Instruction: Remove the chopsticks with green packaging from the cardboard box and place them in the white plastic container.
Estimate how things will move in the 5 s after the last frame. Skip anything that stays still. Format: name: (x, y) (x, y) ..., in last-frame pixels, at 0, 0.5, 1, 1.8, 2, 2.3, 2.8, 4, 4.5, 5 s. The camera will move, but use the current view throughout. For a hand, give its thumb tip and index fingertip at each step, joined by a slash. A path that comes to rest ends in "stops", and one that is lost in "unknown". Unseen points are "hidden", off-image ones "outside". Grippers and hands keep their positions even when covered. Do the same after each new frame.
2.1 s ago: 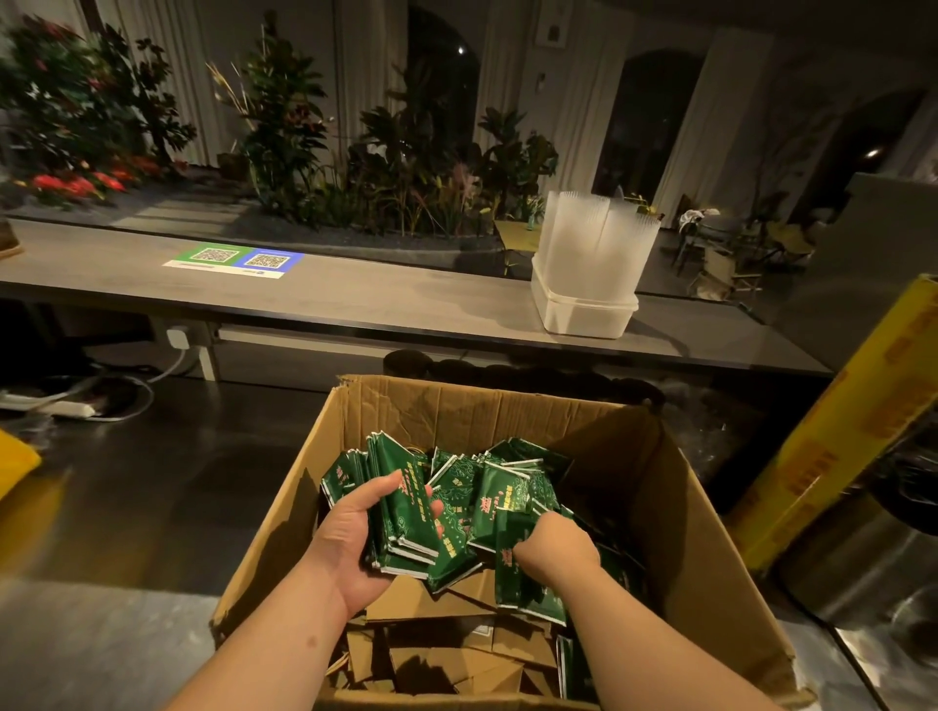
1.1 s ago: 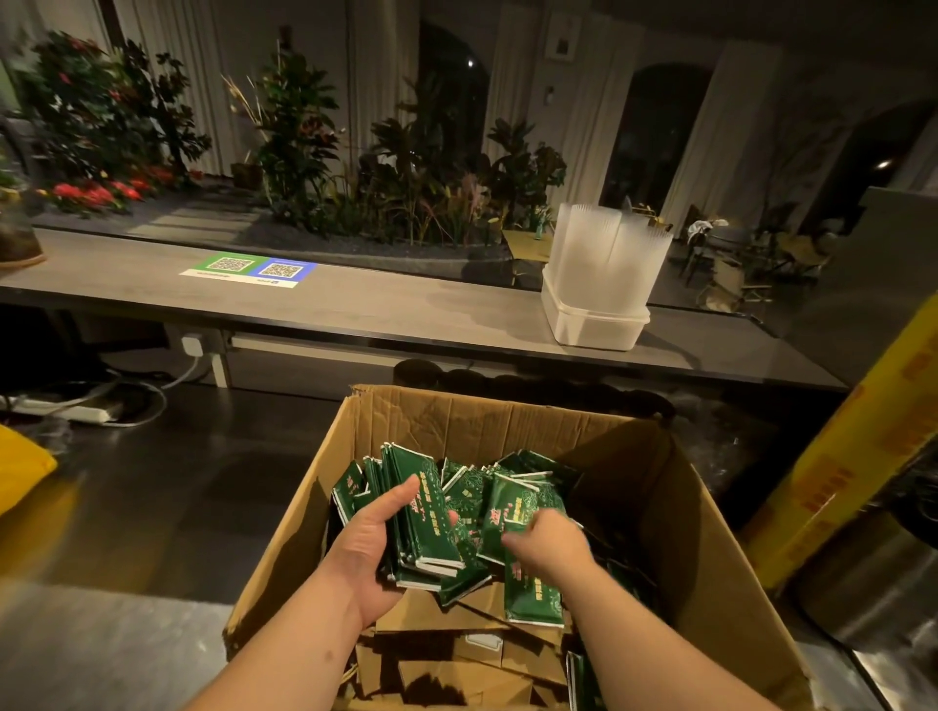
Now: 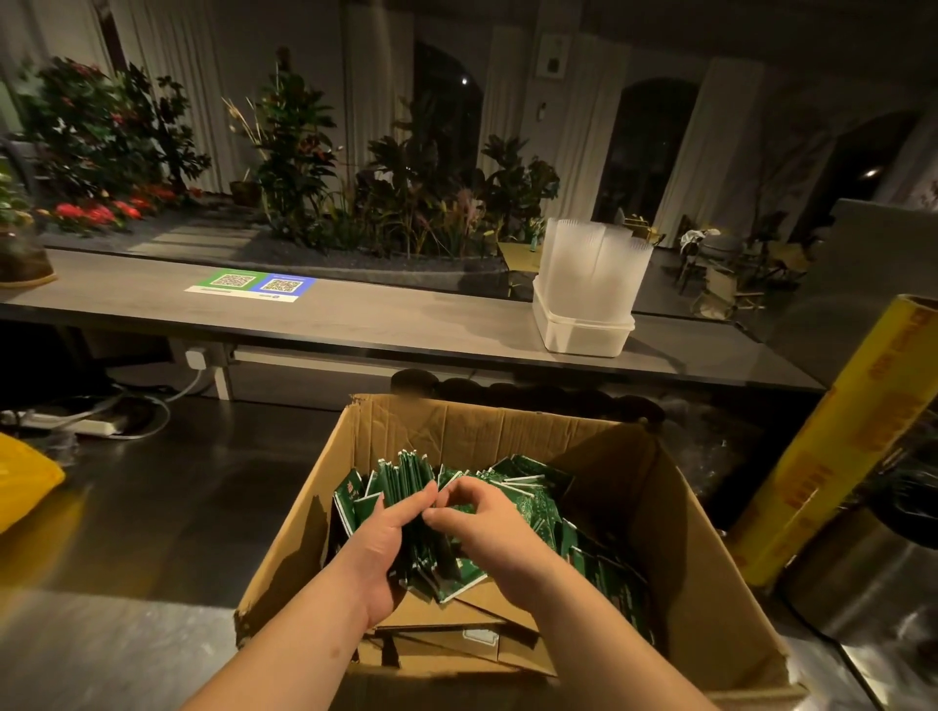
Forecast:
stack of green chopstick packets: (416, 525) (443, 660) outside outside outside outside outside outside outside outside
left hand: (439, 487)/(432, 493) (498, 617)/(440, 555) outside outside outside outside outside outside outside outside
right hand: (426, 509)/(433, 511) (444, 644)/(455, 604) outside outside outside outside outside outside outside outside

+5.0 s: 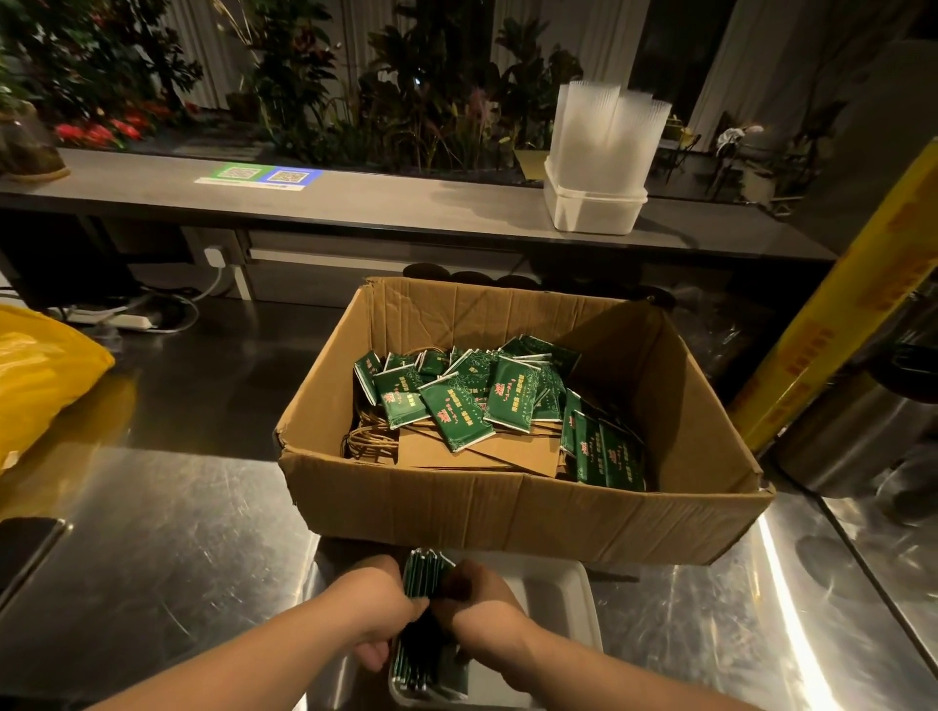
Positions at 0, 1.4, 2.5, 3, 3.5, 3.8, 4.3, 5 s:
stack of green chopstick packets: (425, 627) (440, 563) hidden hidden hidden hidden hidden hidden
stack of green chopstick packets: hidden hidden (528, 381) (462, 381) (466, 399) (466, 405) (469, 386) (470, 383)
left hand: (419, 602)/(392, 602) (497, 380)/(484, 392) (516, 353)/(483, 328) (465, 336)/(488, 337) (473, 340)/(491, 362) (474, 351)/(498, 382) (484, 368)/(495, 379) (479, 358)/(496, 377)
right hand: (429, 601)/(436, 581) (577, 408)/(593, 406) (529, 374)/(535, 349) (576, 465)/(574, 464) (556, 432)/(561, 450) (490, 382)/(485, 384) (610, 425)/(620, 423) (584, 384)/(590, 384)

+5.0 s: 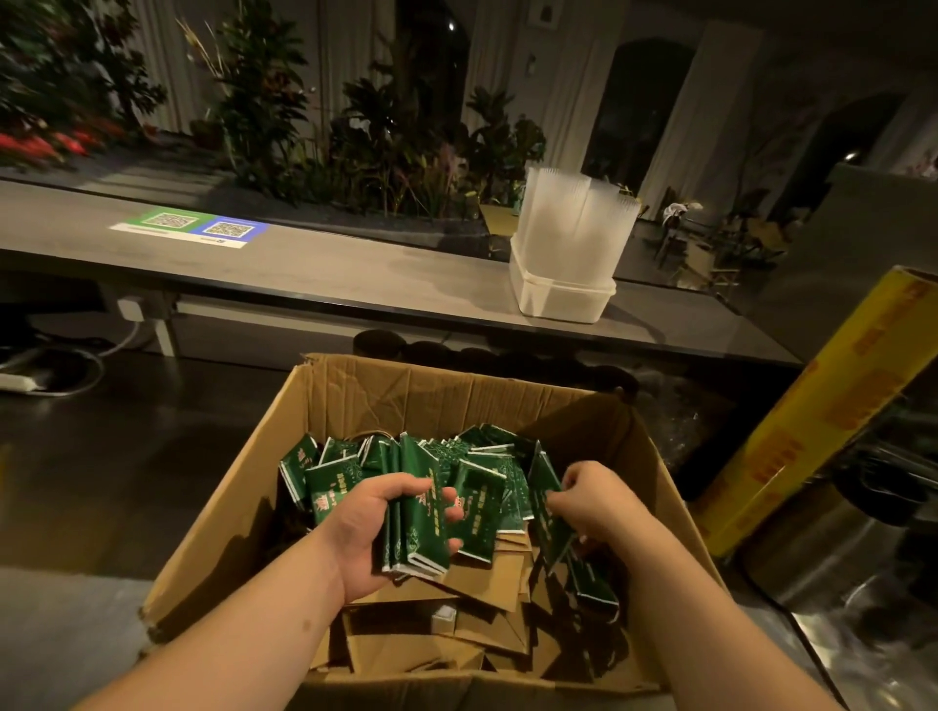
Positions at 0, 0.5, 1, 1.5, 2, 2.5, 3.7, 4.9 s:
stack of green chopstick packets: (416, 510) (406, 500) (416, 501) (401, 498) (412, 500) (414, 499) (415, 500) outside
left hand: (428, 483)/(449, 497) (417, 461)/(435, 486) (419, 460)/(445, 483) (415, 453)/(437, 478) (424, 463)/(441, 487) (426, 461)/(445, 486) (448, 463)/(435, 470) outside
right hand: (549, 499)/(556, 499) (421, 489)/(418, 490) (579, 569)/(581, 552) (433, 481)/(419, 459) (502, 467)/(496, 469) (563, 543)/(570, 537) (433, 498)/(432, 468) outside

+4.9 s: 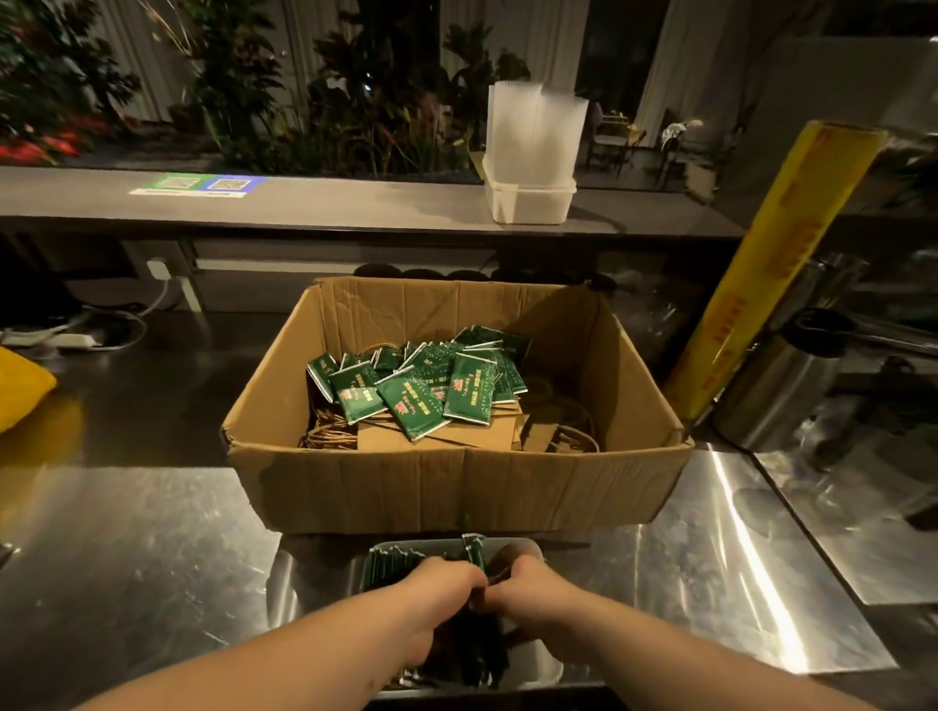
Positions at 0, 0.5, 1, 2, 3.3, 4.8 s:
stack of green chopstick packets: (472, 623) (457, 618) (455, 614) (458, 618) (471, 617) (459, 601)
left hand: (485, 583)/(479, 589) (427, 580)/(428, 548) (457, 604)/(458, 537) (449, 590)/(458, 542) (456, 589)/(457, 542) (459, 574)/(457, 542)
right hand: (470, 605)/(479, 581) (472, 603)/(467, 594) (465, 594)/(475, 561) (460, 601)/(466, 557) (485, 600)/(469, 549) (457, 597)/(468, 571)

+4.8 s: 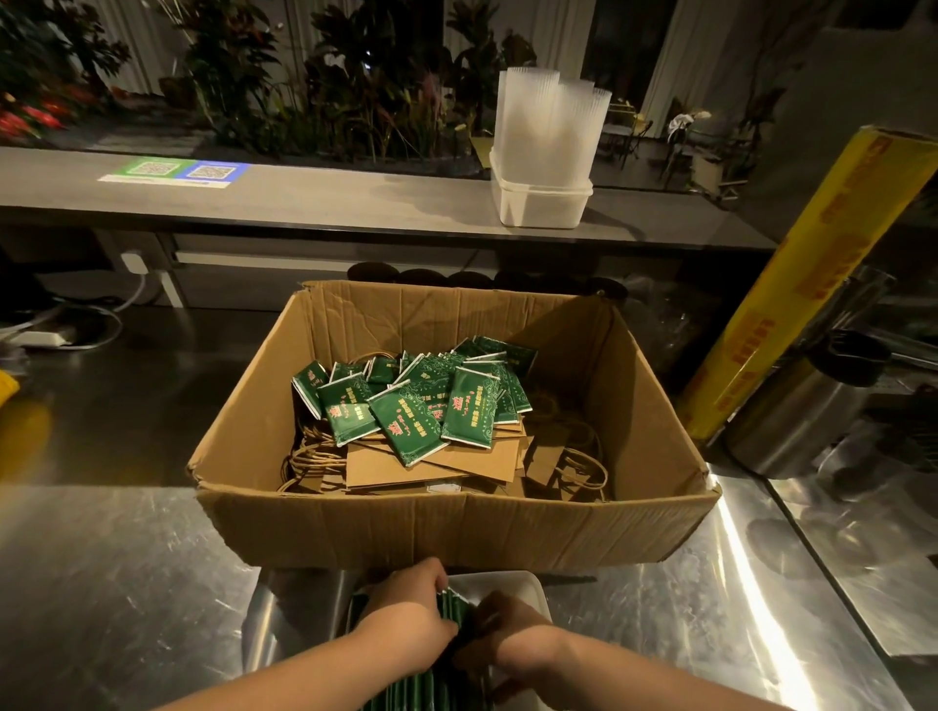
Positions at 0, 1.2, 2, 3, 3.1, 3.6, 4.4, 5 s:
stack of green chopstick packets: (454, 652) (450, 663) (437, 652) (447, 635) (446, 633) (442, 635) (460, 639) (488, 662)
left hand: (455, 623)/(454, 586) (429, 611)/(416, 601) (410, 598)/(406, 586) (455, 600)/(426, 577) (462, 606)/(434, 577) (454, 598)/(414, 566) (461, 600)/(454, 594) (470, 608)/(491, 619)
right hand: (453, 649)/(464, 613) (497, 650)/(493, 578) (510, 675)/(496, 588) (462, 636)/(473, 625) (475, 614)/(474, 617) (470, 619)/(473, 621) (480, 622)/(464, 615) (469, 615)/(486, 591)

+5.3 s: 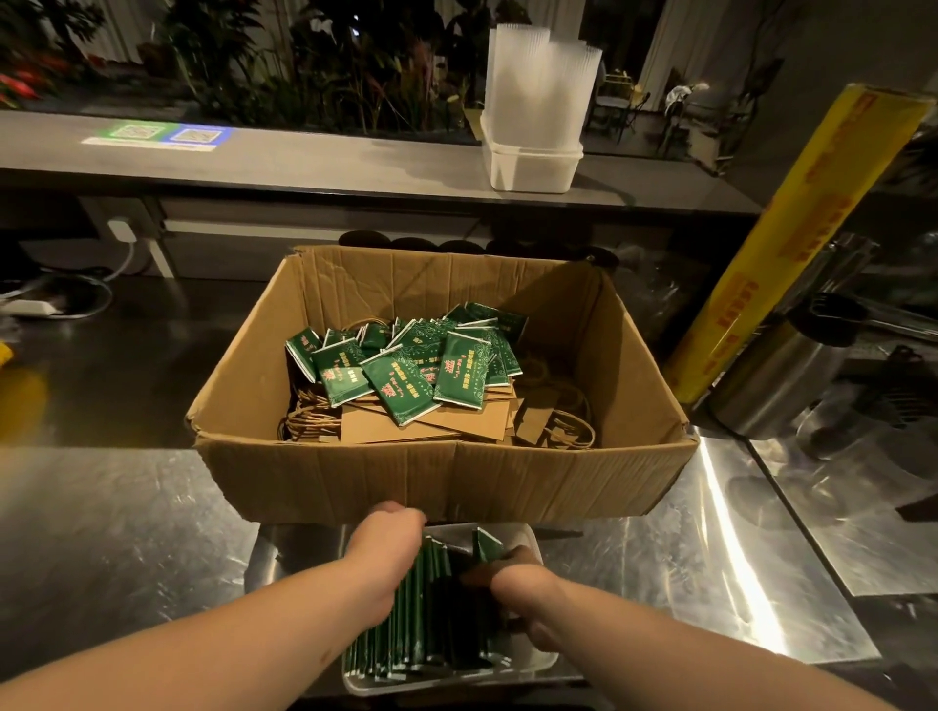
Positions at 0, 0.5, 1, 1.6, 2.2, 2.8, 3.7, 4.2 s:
stack of green chopstick packets: (469, 608) (448, 599) (450, 591) (442, 568) (442, 568) hidden hidden hidden
green chopstick packet: (400, 387) (400, 387) (400, 387) (400, 387) (409, 391) (410, 381) (345, 354) (363, 348)
green chopstick packet: (463, 369) (463, 369) (463, 369) (463, 369) (461, 368) (456, 376) (417, 381) (451, 309)
left hand: (418, 519)/(419, 520) (393, 532)/(396, 546) (376, 517)/(374, 517) (393, 511)/(398, 518) (401, 356)/(397, 356) (404, 371)/(392, 372) (326, 348)/(306, 339) (334, 325)/(347, 310)
right hand: (465, 583)/(476, 564) (445, 585)/(443, 582) (458, 548)/(458, 557) (471, 550)/(470, 559) (471, 351)/(475, 352) (463, 373)/(476, 362) (430, 374)/(432, 337) (456, 312)/(447, 312)

